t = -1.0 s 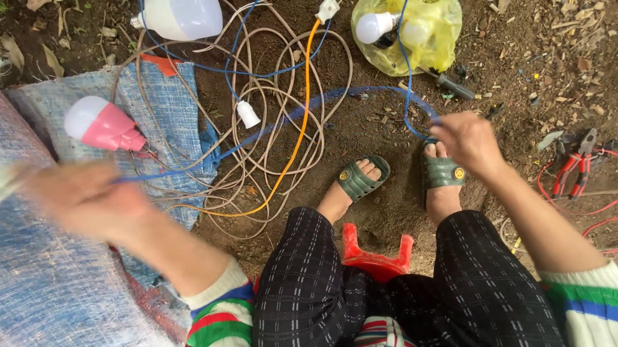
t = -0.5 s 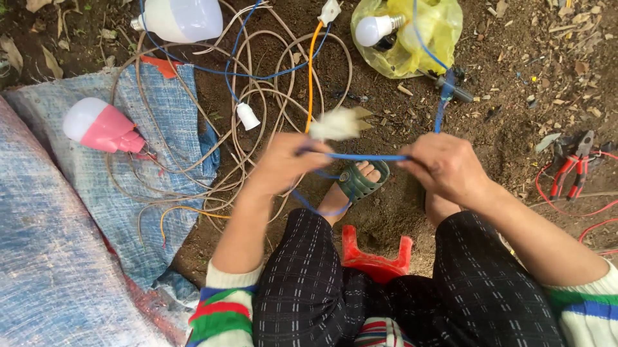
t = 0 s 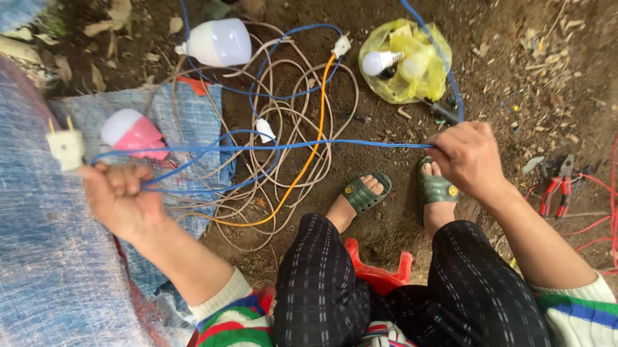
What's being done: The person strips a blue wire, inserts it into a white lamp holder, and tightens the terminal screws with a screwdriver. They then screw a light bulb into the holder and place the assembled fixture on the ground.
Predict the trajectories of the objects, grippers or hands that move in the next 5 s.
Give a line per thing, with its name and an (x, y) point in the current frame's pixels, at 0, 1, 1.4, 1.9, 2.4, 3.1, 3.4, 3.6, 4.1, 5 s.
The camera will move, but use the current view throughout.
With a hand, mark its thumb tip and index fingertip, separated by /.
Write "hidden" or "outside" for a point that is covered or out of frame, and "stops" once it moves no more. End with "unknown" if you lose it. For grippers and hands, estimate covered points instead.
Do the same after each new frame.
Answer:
blue wire with white plug: (309, 144) (360, 193) (320, 186) (349, 143) stops
white lamp holder: (265, 130) (265, 130) (265, 130) (268, 127) (287, 121) (318, 111) (317, 108) (320, 109) (316, 108) (315, 107)
small white light bulb: (379, 62) (379, 62) (379, 62) (379, 62) (377, 78) (349, 116) (359, 114) stops
left hand: (83, 170)/(104, 172) (358, 196)/(368, 193) (319, 167)/(309, 155) (280, 132)/(260, 120) (286, 118)/(293, 115) (322, 112)/(327, 104) (328, 112)/(321, 100) stops
right hand: (428, 145)/(433, 147) (361, 186)/(377, 182) (332, 190)/(339, 191) (399, 76)/(393, 55) (388, 84)/(382, 66) (358, 136)/(357, 109) (371, 123)/(376, 103) (364, 140)/(367, 91) (374, 125)/(370, 95) (377, 131)/(385, 80)

